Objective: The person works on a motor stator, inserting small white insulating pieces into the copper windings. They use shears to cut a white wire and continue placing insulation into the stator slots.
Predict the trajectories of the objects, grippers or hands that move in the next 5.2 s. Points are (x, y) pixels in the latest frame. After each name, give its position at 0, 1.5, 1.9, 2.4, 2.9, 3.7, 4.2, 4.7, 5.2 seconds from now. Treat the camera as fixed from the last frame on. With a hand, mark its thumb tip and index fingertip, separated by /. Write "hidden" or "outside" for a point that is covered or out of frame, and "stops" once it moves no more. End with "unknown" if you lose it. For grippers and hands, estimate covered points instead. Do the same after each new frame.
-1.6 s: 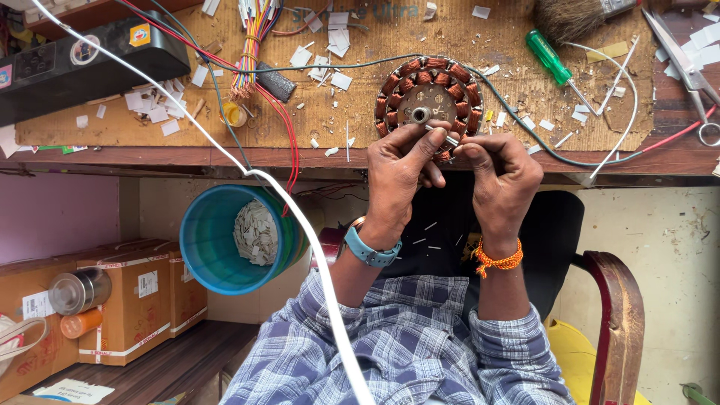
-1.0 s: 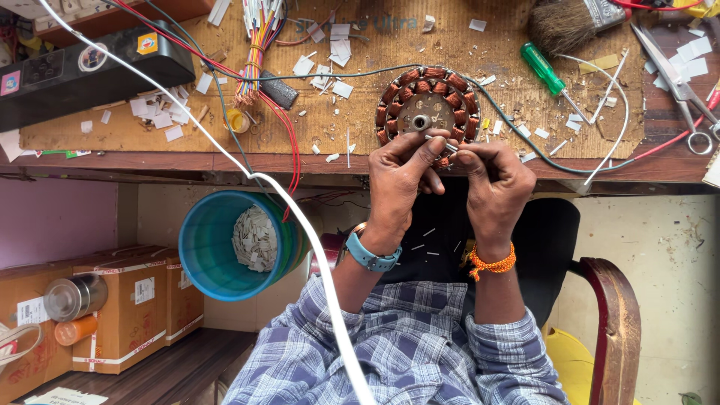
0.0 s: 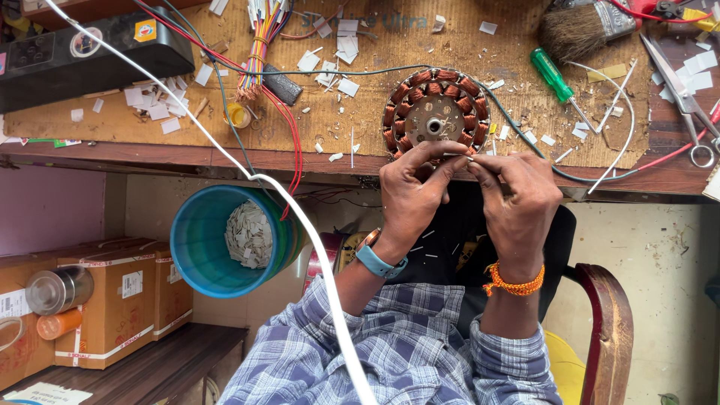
small white insulating sleeve: (454, 156) (448, 155) (450, 157) (446, 154) (448, 157) (454, 157) (437, 150) stops
left hand: (461, 161)/(462, 146) (454, 161)/(446, 143) (456, 160)/(447, 144) (453, 159)/(446, 143) (452, 161)/(442, 137) (449, 162)/(446, 148) (440, 157)/(442, 148) (438, 153)/(436, 144) (437, 151)/(436, 140)
right hand: (471, 166)/(480, 154) (464, 163)/(470, 154) (465, 161)/(471, 153) (464, 159)/(469, 153) (464, 159)/(470, 151) (468, 151)/(470, 151) (448, 162)/(461, 148) (452, 152)/(456, 153) (452, 154)/(453, 150)

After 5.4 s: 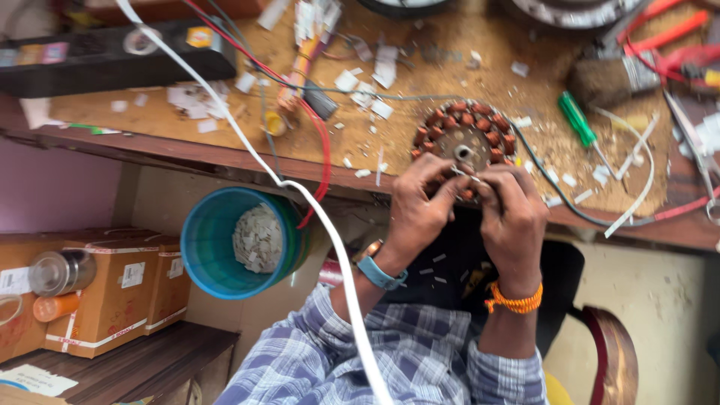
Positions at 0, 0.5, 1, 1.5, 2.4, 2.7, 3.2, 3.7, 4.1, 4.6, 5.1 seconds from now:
left hand: (466, 177)/(464, 168) (462, 174)/(457, 162) (465, 173)/(467, 161) (467, 179)/(468, 169) (470, 194)/(478, 185) (471, 183)/(480, 175) (473, 185)/(483, 176) (472, 182)/(485, 173) (477, 181)/(487, 165) (480, 182)/(490, 170) (416, 148)/(417, 140)
right hand: (481, 181)/(482, 175) (478, 169)/(485, 168) (476, 173)/(483, 169) (476, 175)/(483, 172) (478, 181)/(490, 180) (488, 180)/(493, 173) (477, 179)/(481, 172) (477, 179)/(482, 168) (478, 179)/(483, 166) (482, 178)/(484, 173) (466, 212)/(457, 195)

